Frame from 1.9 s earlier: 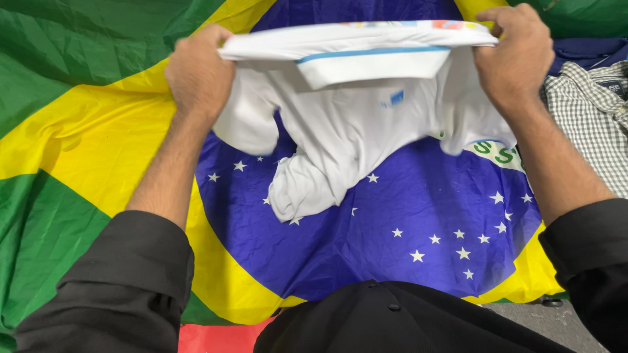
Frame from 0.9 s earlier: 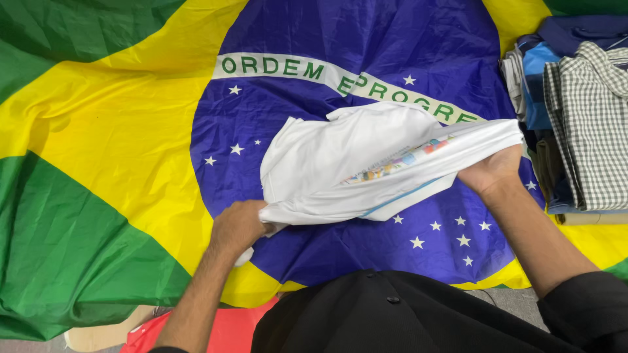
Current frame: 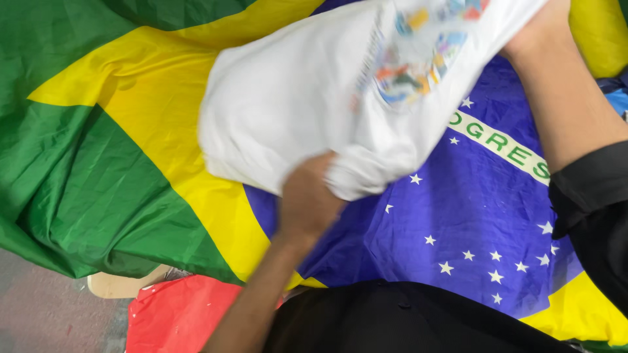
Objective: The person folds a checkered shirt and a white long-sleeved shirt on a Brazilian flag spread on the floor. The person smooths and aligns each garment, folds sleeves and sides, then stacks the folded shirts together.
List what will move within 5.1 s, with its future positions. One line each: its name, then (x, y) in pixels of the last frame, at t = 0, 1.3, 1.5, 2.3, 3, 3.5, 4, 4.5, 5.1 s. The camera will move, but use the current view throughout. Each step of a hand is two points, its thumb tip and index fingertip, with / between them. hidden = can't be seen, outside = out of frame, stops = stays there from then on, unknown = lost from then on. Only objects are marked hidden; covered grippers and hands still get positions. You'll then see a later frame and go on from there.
white polo shirt with blue trim: (343, 98) (404, 165) (405, 164) (404, 153) (406, 124) (401, 131) (410, 26) (400, 141) (401, 141)
left hand: (344, 179)/(333, 159) (316, 203)/(305, 202) (310, 195)/(301, 198) (292, 162)/(286, 163) (272, 115)/(263, 109) (275, 135)/(285, 134) outside (263, 185)/(261, 179) (254, 172)/(251, 171)
right hand: outside (528, 245)/(526, 245) (506, 265)/(515, 288) (556, 210)/(554, 213) (549, 180)/(553, 159) (520, 161)/(485, 165) outside (526, 235)/(533, 228) (586, 239)/(591, 235)

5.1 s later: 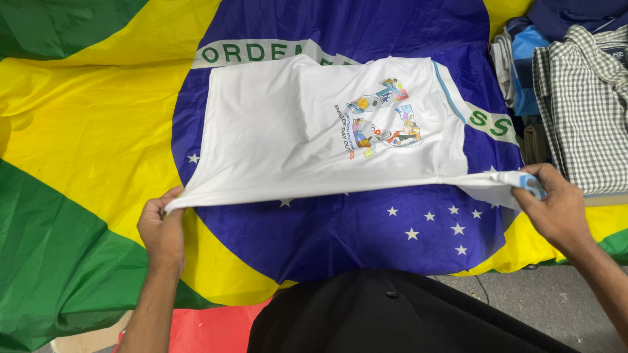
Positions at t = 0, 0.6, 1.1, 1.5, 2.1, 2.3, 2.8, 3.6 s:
white polo shirt with blue trim: (332, 132) (335, 135) (332, 120) (337, 124) (337, 128) (338, 128) (345, 157) (336, 162)
left hand: (181, 201)/(178, 200) (192, 202)/(191, 197) (213, 168)/(197, 161) (223, 180)/(209, 179) (216, 182)/(214, 186) (205, 185)/(202, 188) (193, 234)/(190, 234) (215, 144)/(202, 129)
right hand: (517, 189)/(521, 184) (508, 173)/(508, 175) (468, 130)/(479, 116) (465, 160)/(471, 166) (475, 158)/(481, 158) (489, 150)/(493, 152) (522, 181)/(523, 185) (441, 95)/(442, 95)

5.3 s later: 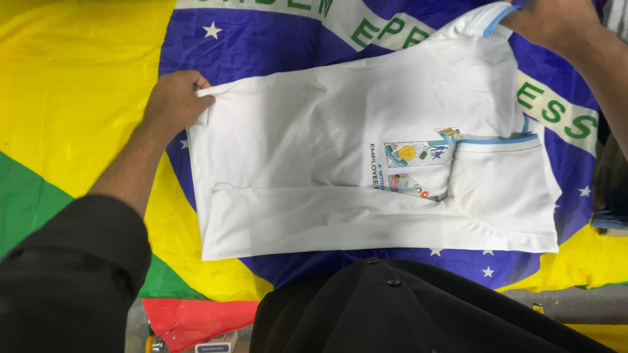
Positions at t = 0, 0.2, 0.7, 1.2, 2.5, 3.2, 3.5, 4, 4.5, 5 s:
white polo shirt with blue trim: (368, 157) (366, 175) (377, 203) (375, 200) (376, 195) (376, 148) (376, 148) (395, 150) (393, 175) (391, 170)
left hand: (211, 101)/(206, 93) (201, 131)/(198, 125) (208, 213)/(190, 188) (201, 171)/(188, 178) (203, 157)/(192, 151) (249, 151)/(229, 125) (236, 175)/(211, 162) (210, 199)/(207, 201) (219, 233)/(203, 216) (223, 135)/(226, 142)
right hand: (496, 19)/(516, 6) (522, 87)/(539, 71) (506, 221)/(500, 204) (508, 116)/(521, 123) (517, 123)/(523, 113) (476, 158)/(477, 152) (529, 211)/(562, 193) (590, 217)/(594, 211) (587, 216)/(602, 202) (542, 196)/(542, 201)

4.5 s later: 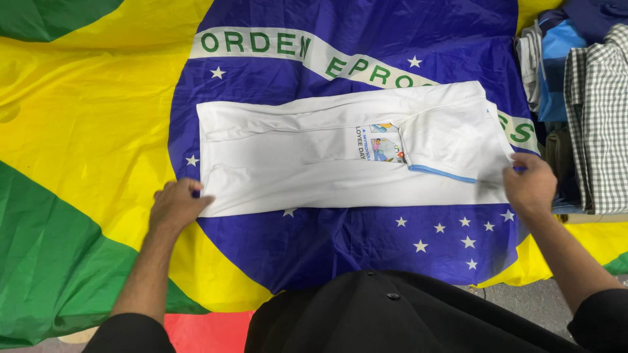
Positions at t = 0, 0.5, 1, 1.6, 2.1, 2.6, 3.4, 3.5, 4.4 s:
white polo shirt with blue trim: (355, 150) (354, 147) (348, 152) (349, 152) (347, 147) (348, 141) (347, 161) (347, 161) (328, 159)
left hand: (212, 201)/(199, 190) (220, 121)/(221, 131) (197, 144)/(203, 145) (208, 117)/(203, 127) (210, 117)/(206, 127) (210, 115)/(199, 112) (218, 174)/(207, 163) (222, 178)/(196, 165) (206, 172)/(205, 166)
right hand: (507, 169)/(515, 158) (469, 154)/(472, 162) (490, 164)/(487, 163) (468, 101)/(489, 96) (477, 81)/(478, 91) (487, 84)/(501, 75) (362, 212)/(357, 191) (347, 209)/(340, 187) (250, 166)/(245, 156)

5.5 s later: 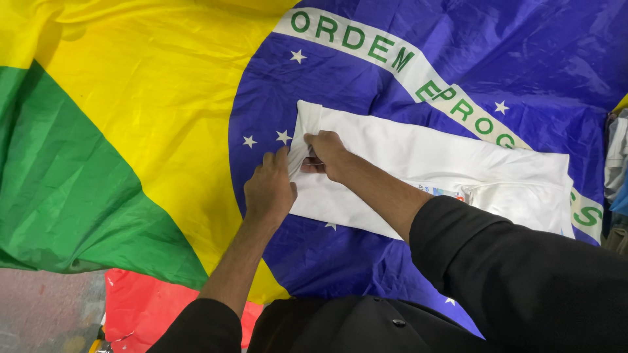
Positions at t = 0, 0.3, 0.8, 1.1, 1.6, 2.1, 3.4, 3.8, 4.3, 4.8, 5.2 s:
white polo shirt with blue trim: (427, 176) (442, 185) (459, 183) (462, 182) (476, 192) (479, 207) (441, 217) (438, 202) (453, 203) (467, 201) (451, 187)
left hand: (291, 182)/(285, 153) (324, 181)/(317, 159) (406, 207)/(410, 182) (435, 233)/(440, 205) (382, 186)/(355, 165) (391, 172)/(377, 173) (374, 116)/(363, 108) (387, 168)/(359, 140) (438, 132)/(426, 131) (543, 147)/(530, 145) (492, 199)/(492, 182)
right hand: (306, 136)/(304, 145) (334, 136)/(329, 131) (420, 146)/(414, 136) (436, 150)/(441, 138) (386, 215)/(391, 196) (377, 217)/(386, 212) (386, 232)/(382, 237) (366, 231)/(361, 223) (429, 226)/(416, 219) (535, 243)/(514, 239) (516, 249)/(514, 245)

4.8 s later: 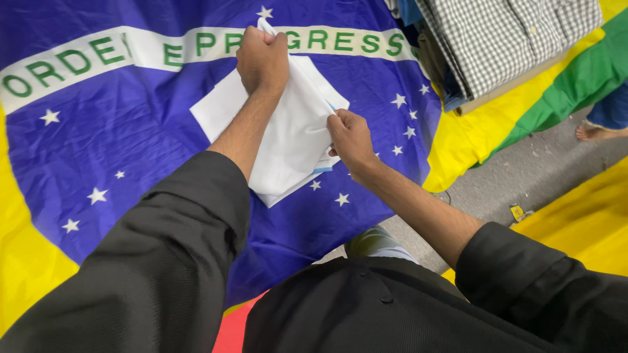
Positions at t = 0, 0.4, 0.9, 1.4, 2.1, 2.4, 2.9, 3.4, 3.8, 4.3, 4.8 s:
white polo shirt with blue trim: (280, 127) (266, 125) (267, 125) (272, 125) (273, 130) (303, 137) (325, 142) (295, 139) (298, 140) (293, 137) (293, 137)
left hand: (281, 43)/(274, 49) (278, 118)/(266, 106) (269, 200)/(258, 199) (271, 188)/(264, 179) (307, 145)/(311, 128) (315, 147)/(322, 139) (264, 126)/(278, 126) (227, 136)/(204, 133) (240, 145)/(235, 150) (227, 129)/(229, 137) (233, 133)/(231, 135)
right hand: (334, 122)/(323, 130) (338, 133)/(340, 128) (339, 136)/(343, 135) (338, 123)/(352, 117) (347, 131)/(354, 107) (349, 136)/(342, 101) (381, 77)/(371, 86) (342, 104)/(340, 103) (342, 111)/(345, 113) (339, 117)/(344, 126) (344, 113)/(347, 124)

